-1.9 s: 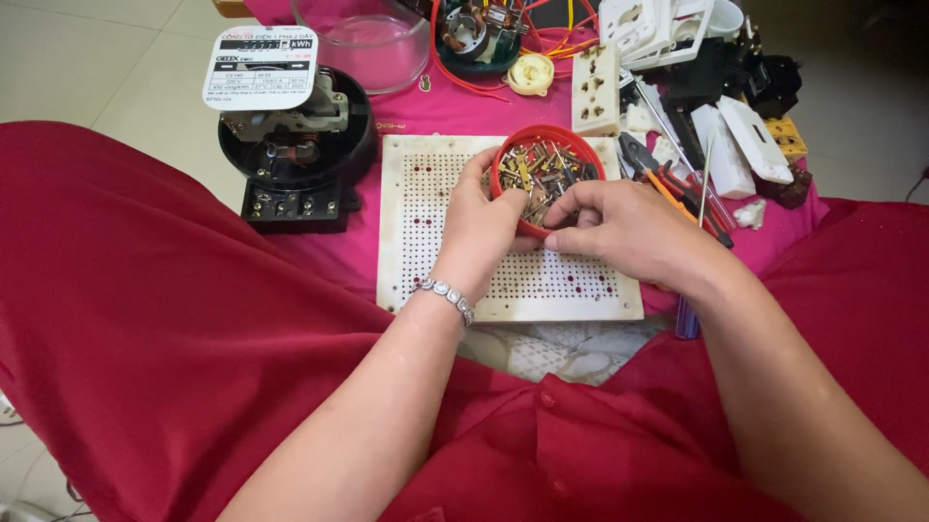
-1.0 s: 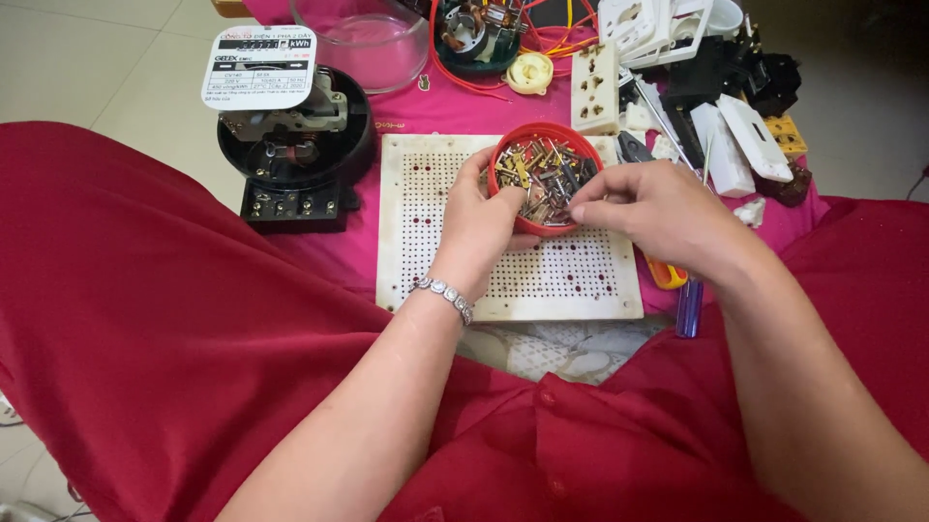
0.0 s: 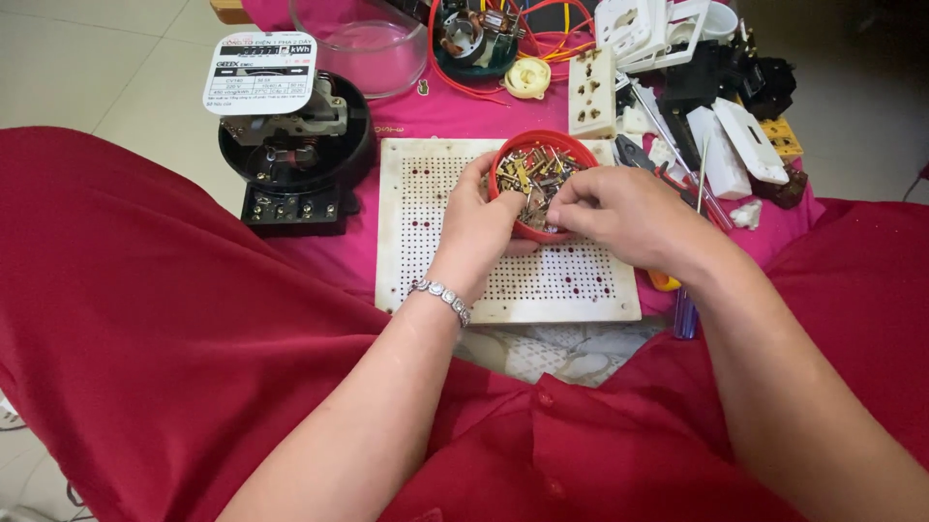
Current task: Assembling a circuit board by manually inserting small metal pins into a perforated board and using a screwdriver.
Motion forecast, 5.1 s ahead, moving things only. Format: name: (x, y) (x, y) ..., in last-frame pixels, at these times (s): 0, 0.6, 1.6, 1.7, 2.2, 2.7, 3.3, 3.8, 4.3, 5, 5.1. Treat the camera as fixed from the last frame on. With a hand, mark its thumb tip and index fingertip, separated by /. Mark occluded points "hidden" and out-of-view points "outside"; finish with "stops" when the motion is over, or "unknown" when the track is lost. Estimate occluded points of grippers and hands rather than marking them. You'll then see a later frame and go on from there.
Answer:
small metal screw: hidden hidden hidden hidden hidden (587, 174) (600, 159) (605, 155) (592, 167) hidden hidden
right hand: (559, 220)/(558, 226) (598, 188)/(598, 188) (619, 174)/(612, 168) (623, 176)/(615, 167) (595, 183)/(583, 165) (597, 170)/(589, 163) (609, 157)/(595, 152) (615, 159)/(598, 153) (607, 158)/(599, 158) stops

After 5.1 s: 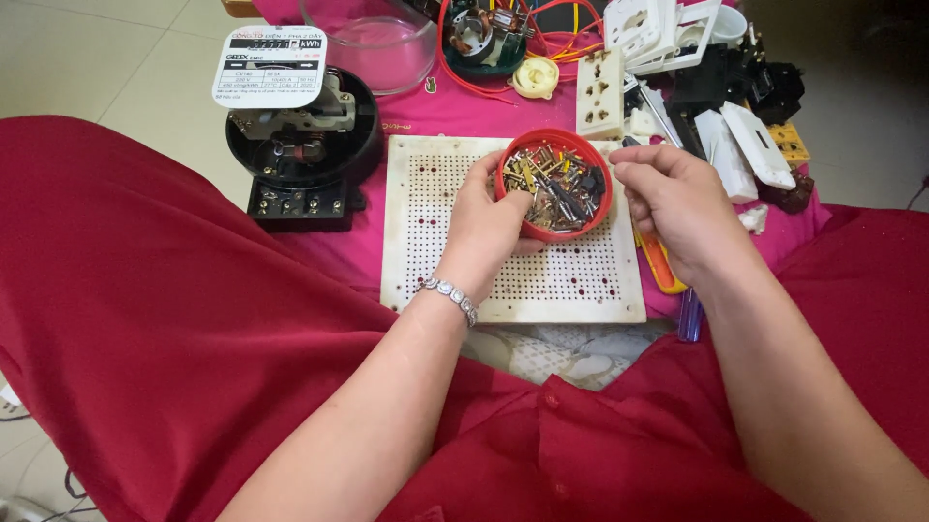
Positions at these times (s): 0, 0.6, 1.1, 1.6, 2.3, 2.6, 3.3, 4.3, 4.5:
red bowl of metal pins and screws: (555, 184) (552, 183) (563, 172) (696, 137) (674, 126) stops
purple-handled screwdriver: (690, 304) (690, 304) (690, 304) (690, 304) (690, 304) (690, 304) (690, 304) (695, 272) (699, 266)
left hand: (521, 196)/(502, 156) (523, 193)/(502, 150) (546, 174)/(506, 142) (530, 171)/(516, 144) (517, 179)/(509, 154) (513, 185)/(524, 171) (546, 190)/(566, 195) (503, 176)/(513, 183) (502, 176)/(509, 177)
right hand: (616, 169)/(613, 163) (605, 186)/(601, 192) (609, 182)/(609, 196) (736, 154)/(728, 165) (718, 129)/(712, 148) (745, 136)/(749, 136) (566, 197)/(551, 121) (685, 265)/(702, 279) (694, 265)/(698, 269)

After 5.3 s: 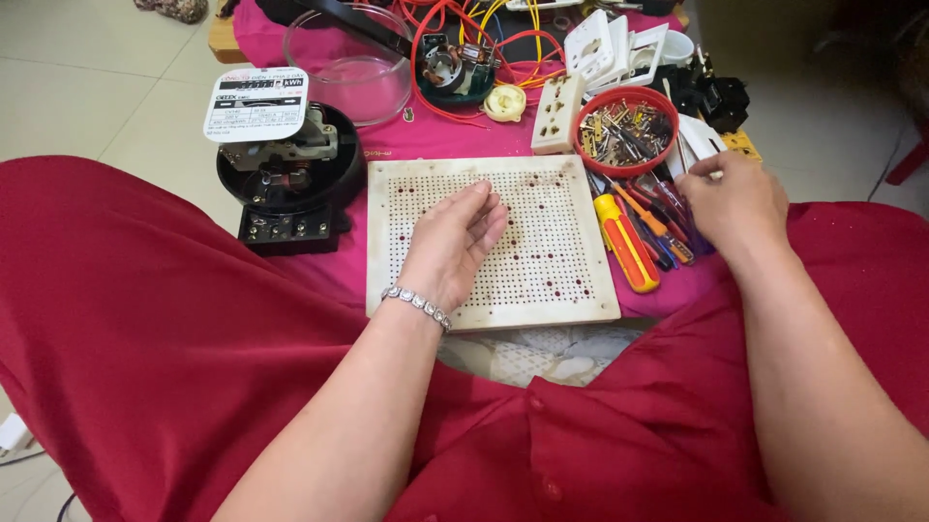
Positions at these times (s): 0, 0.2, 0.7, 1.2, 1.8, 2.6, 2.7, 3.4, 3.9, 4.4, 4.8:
purple-handled screwdriver: (688, 196) (682, 180) (665, 186) (665, 186) (668, 225) (737, 194) (728, 186) (686, 175) (680, 167) stops
red-handled long screwdriver: (660, 188) (660, 188) (672, 198) (678, 204) (700, 210) (757, 166) (747, 160) (727, 153) (708, 171) (571, 217) (553, 241)
left hand: (479, 186)/(488, 191) (480, 187)/(488, 190) (481, 188)/(489, 193) (480, 188)/(488, 194) (481, 187)/(488, 190) (481, 184)/(488, 188) (481, 186)/(488, 187) (482, 188)/(490, 190) (481, 189)/(488, 188) (433, 162)/(448, 164) (423, 161)/(441, 167)
right hand: (685, 181)/(697, 181) (679, 163)/(692, 159) (680, 223)/(697, 224) (701, 242)/(687, 234) (659, 230)/(696, 223) (747, 204)/(753, 197) (727, 197)/(747, 185) (705, 192)/(731, 180) (685, 202)/(717, 200) (590, 252)/(580, 223) (569, 273)/(566, 241)

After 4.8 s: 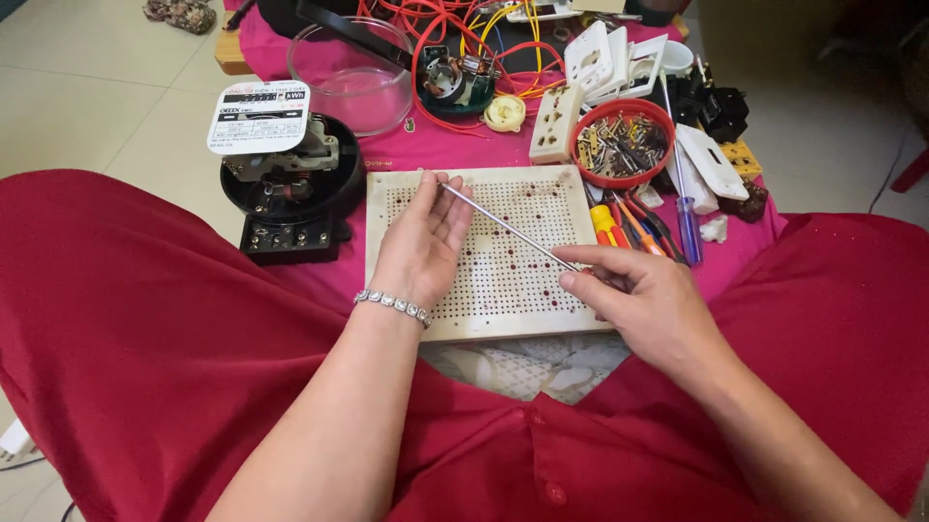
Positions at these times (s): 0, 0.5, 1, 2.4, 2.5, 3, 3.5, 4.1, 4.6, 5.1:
red bowl of metal pins and screws: (621, 142) (621, 142) (621, 142) (621, 142) (621, 142) (624, 146) (615, 126) (479, 146) (470, 157) (470, 157)
white perforated board: (486, 252) (486, 252) (486, 252) (494, 262) (494, 262) (502, 266) (501, 271) (496, 271) (496, 264) (507, 265)
red-handled long screwdriver: (552, 257) (550, 260) (546, 265) (607, 216) (648, 197) (688, 149) (691, 123) (529, 123) (545, 117) (592, 155)
left hand: (423, 172)/(442, 178) (427, 172)/(445, 175) (437, 172)/(456, 180) (413, 192)/(366, 172) (412, 194)/(365, 174) (402, 179)/(373, 179) (400, 195)/(375, 193) (401, 195)/(375, 195) (402, 192)/(378, 187) (426, 203)/(385, 174)
right hand: (569, 285)/(565, 253) (567, 282)/(560, 261) (564, 262)/(547, 256) (592, 220)/(594, 220) (613, 211)/(628, 206) (659, 167)/(669, 172) (668, 141)/(678, 142) (531, 150)/(534, 153) (534, 135)/(548, 136) (584, 172)/(589, 174)

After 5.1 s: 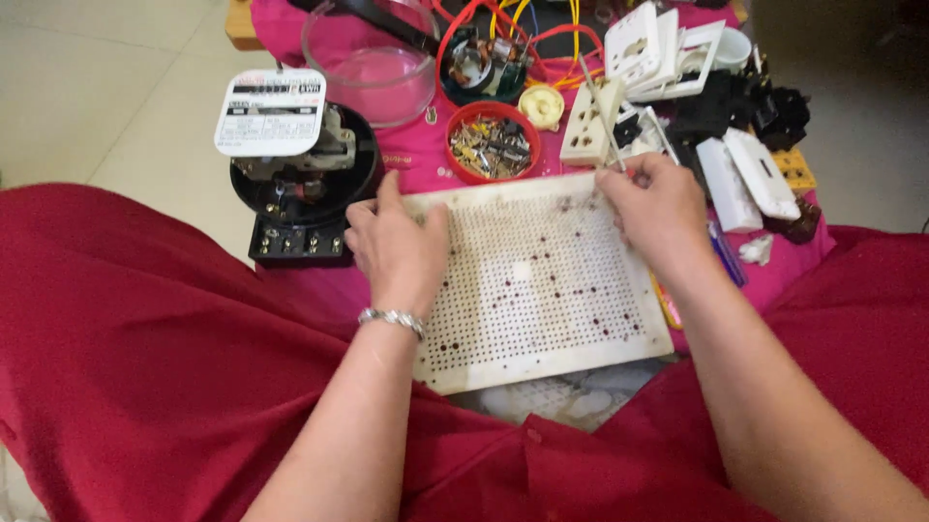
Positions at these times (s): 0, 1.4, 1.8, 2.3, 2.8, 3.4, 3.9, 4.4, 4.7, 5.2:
white perforated board: (523, 278) (518, 299) stops
red-handled long screwdriver: (620, 162) (501, 157) (512, 179) (541, 242) (544, 265) (596, 295) (595, 303) (596, 328) (583, 325) (589, 300)
left hand: (439, 211)/(394, 177) (498, 144)/(507, 151) (503, 157)/(511, 157) (538, 222)/(542, 226) (540, 235)/(537, 240) (457, 195)/(465, 200) (466, 207)/(474, 213) (479, 229)/(486, 240) (463, 210)/(461, 213) (426, 240)/(383, 209)
right hand: (609, 181)/(614, 181) (541, 89)/(535, 94) (564, 114)/(561, 112) (550, 239)/(545, 240) (543, 293)/(545, 228) (621, 322)/(593, 282) (619, 329)/(588, 291) (618, 338)/(577, 310) (594, 340)/(569, 302) (586, 309)/(575, 277)

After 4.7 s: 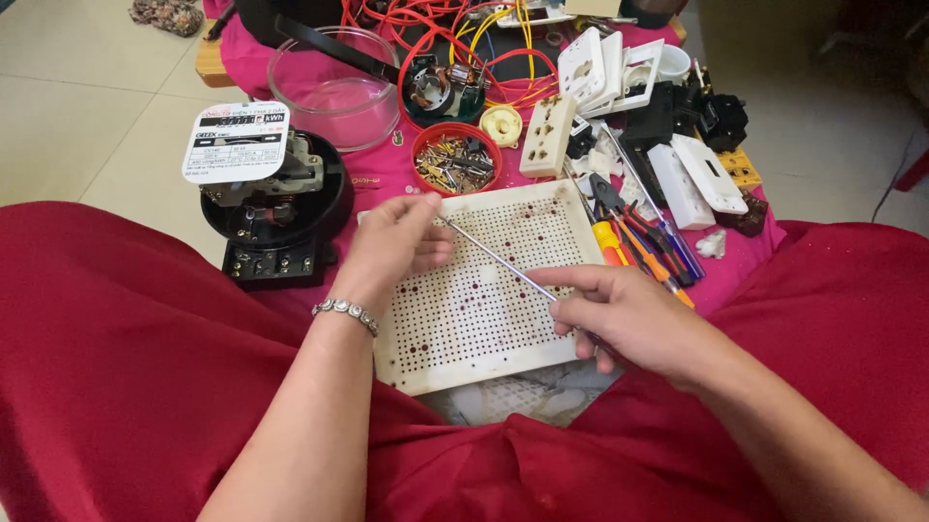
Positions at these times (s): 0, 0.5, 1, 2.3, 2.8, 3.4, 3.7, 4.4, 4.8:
red-handled long screwdriver: (549, 296) (554, 274) (563, 261) (541, 259) (573, 266) (528, 281) (518, 289) (528, 321) (545, 291)
left hand: (433, 197)/(434, 203) (401, 230)/(360, 203) (418, 195)/(396, 192) (428, 228)/(396, 186) (528, 312)/(519, 292) (448, 205)/(460, 197) (411, 179)/(428, 188) (446, 185)/(456, 198) (480, 204)/(482, 219)
right hand: (557, 308)/(536, 277) (550, 282)/(541, 256) (559, 268)/(549, 242) (516, 300)/(530, 280) (547, 275)/(545, 274) (530, 293)/(521, 274) (527, 305)/(507, 276) (524, 312)/(497, 292) (539, 285)/(522, 270)

